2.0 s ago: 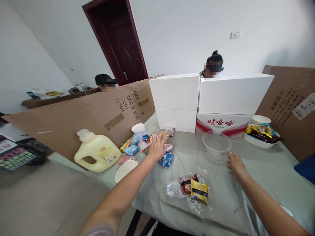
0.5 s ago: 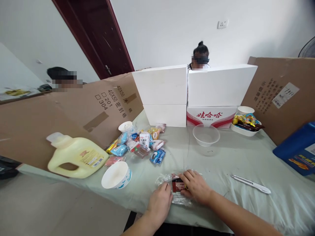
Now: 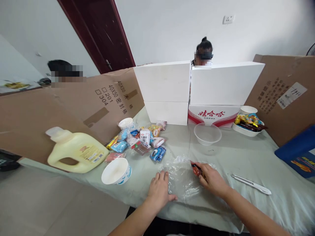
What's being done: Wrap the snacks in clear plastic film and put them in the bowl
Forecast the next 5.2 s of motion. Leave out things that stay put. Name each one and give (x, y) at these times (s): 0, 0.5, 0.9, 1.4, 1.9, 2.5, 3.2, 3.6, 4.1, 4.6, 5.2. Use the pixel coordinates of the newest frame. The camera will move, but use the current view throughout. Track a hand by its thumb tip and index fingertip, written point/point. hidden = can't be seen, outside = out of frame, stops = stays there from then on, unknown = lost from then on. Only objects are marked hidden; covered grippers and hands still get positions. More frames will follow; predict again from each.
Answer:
red snack packet: (196, 170) (213, 160) (213, 116) (208, 136) stops
yellow snack packet: hidden (225, 178) (213, 159) (211, 157) (208, 142) (205, 128) stops
clear plastic film sheet: (183, 178) (191, 179) (194, 173) (202, 181) (196, 190) (192, 181) (192, 181) (192, 181) (195, 187) (193, 178) (193, 176)
white paper bowl with blue pattern: (117, 172) (117, 172) (117, 172) (117, 172) (117, 172) (111, 174) (222, 169) (240, 146) stops
left hand: (175, 198)/(169, 173) (175, 205)/(170, 185) (189, 203)/(185, 185) (189, 187)/(193, 176) (197, 200)/(194, 178) (117, 180)/(120, 179) (202, 182)/(211, 176) (196, 191)/(199, 183) (175, 224)/(180, 203) (172, 173)/(171, 176) (170, 165)/(170, 160)
right hand: (201, 175)/(194, 164) (218, 157)/(213, 157) (214, 117)/(212, 112) (214, 164)/(209, 156) (201, 137)/(198, 134) (201, 181)/(196, 175) (237, 165)/(229, 159) (243, 141)/(250, 137) (215, 212)/(210, 214) (221, 182)/(216, 183) (217, 175)/(219, 168)

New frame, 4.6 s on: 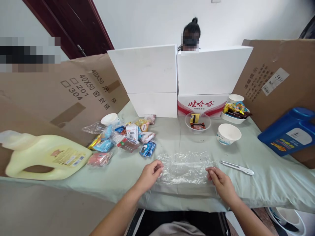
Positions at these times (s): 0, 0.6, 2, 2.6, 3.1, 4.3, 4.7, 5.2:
clear plastic film sheet: (185, 169) (184, 167) (190, 173) (190, 168) (190, 166) (191, 173) (186, 169) (186, 168)
left hand: (162, 168)/(162, 170) (161, 159)/(161, 155) (166, 186)/(169, 186) (168, 158)/(169, 160) (181, 166)/(184, 161) (193, 201)/(202, 195) (189, 201)/(188, 172) (188, 190)/(190, 180)
right hand: (211, 170)/(206, 172) (207, 163)/(209, 157) (208, 198)/(202, 182) (212, 164)/(210, 165) (195, 171)/(193, 160) (214, 196)/(209, 196) (188, 158)/(185, 157) (187, 155)/(187, 157)

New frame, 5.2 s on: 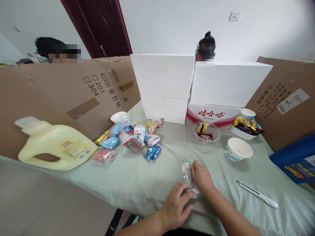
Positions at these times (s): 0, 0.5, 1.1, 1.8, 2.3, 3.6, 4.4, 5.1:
clear plastic film sheet: (190, 180) (192, 182) (194, 177) (194, 191) (190, 181) hidden hidden hidden
left hand: (191, 205)/(195, 194) (189, 178)/(192, 174) (189, 175)/(193, 165) (196, 195)/(199, 181) (184, 178)/(193, 166) (188, 187)/(188, 185) (179, 184)/(182, 185) (180, 183)/(183, 184)
right hand: (192, 166)/(192, 168) (195, 183)/(196, 168) (191, 215)/(190, 191) (199, 210)/(191, 209) (196, 176)/(193, 176) (182, 198)/(184, 173) (210, 179)/(203, 174) unknown

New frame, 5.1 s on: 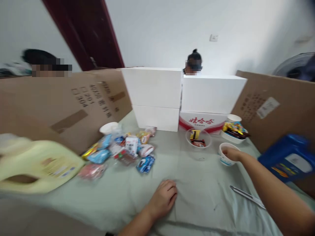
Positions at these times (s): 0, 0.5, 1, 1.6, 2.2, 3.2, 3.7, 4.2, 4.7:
white paper bowl with blue pattern: (226, 156) (225, 158) (220, 164) (220, 164) (221, 148) stops
blue snack packets: (146, 164) (147, 163) (176, 182) (183, 181) (185, 180) (184, 180) (185, 182) (179, 183) (179, 183)
clear plastic film sheet: (146, 164) (147, 163) (183, 180) (184, 181) (185, 180) (184, 180) (187, 184) (183, 183) (180, 180)
left hand: (175, 194)/(179, 195) (150, 168)/(144, 159) (174, 173)/(174, 175) (188, 193)/(191, 186) (182, 187)/(188, 185) (179, 186)/(182, 186) (183, 185)/(187, 181) (150, 184)/(151, 184) (169, 180)/(174, 172)

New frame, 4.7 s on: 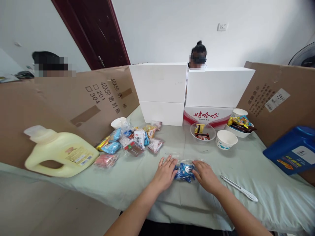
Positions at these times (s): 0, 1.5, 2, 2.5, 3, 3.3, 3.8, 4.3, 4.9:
blue snack packets: (184, 172) (188, 170) (203, 131) (201, 135) stops
clear plastic film sheet: (185, 169) (191, 188) (191, 181) (182, 179) (183, 183) (185, 173) (186, 172) (192, 173) (186, 171)
left hand: (175, 169)/(179, 162) (176, 185)/(175, 168) (175, 185)/(175, 168) (176, 186)/(174, 169) (157, 204)/(163, 200) (162, 172)/(163, 175) (166, 157)/(166, 152) (186, 178)/(189, 167) (170, 169)/(168, 157)
right hand: (194, 170)/(191, 163) (191, 176)/(184, 163) (203, 134)/(203, 126) (183, 197)/(180, 175) (212, 214)/(204, 209) (212, 179)/(208, 177) (208, 169)/(208, 164) (212, 167)/(211, 162) (200, 179)/(203, 164)

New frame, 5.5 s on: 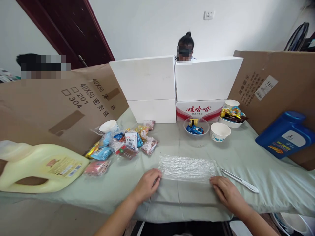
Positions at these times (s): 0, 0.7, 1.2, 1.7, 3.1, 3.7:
clear plastic film sheet: (187, 168) (187, 166) (187, 164) (192, 175) stops
left hand: (158, 177)/(162, 178) (165, 157)/(165, 157) (183, 169)/(183, 158) (181, 169)/(183, 159) (188, 184)/(194, 175) (186, 170)/(187, 171)
right hand: (214, 184)/(210, 184) (210, 164)/(210, 166) (185, 175)/(185, 161) (205, 204)/(206, 183) (189, 159)/(187, 160) (191, 157)/(192, 155)

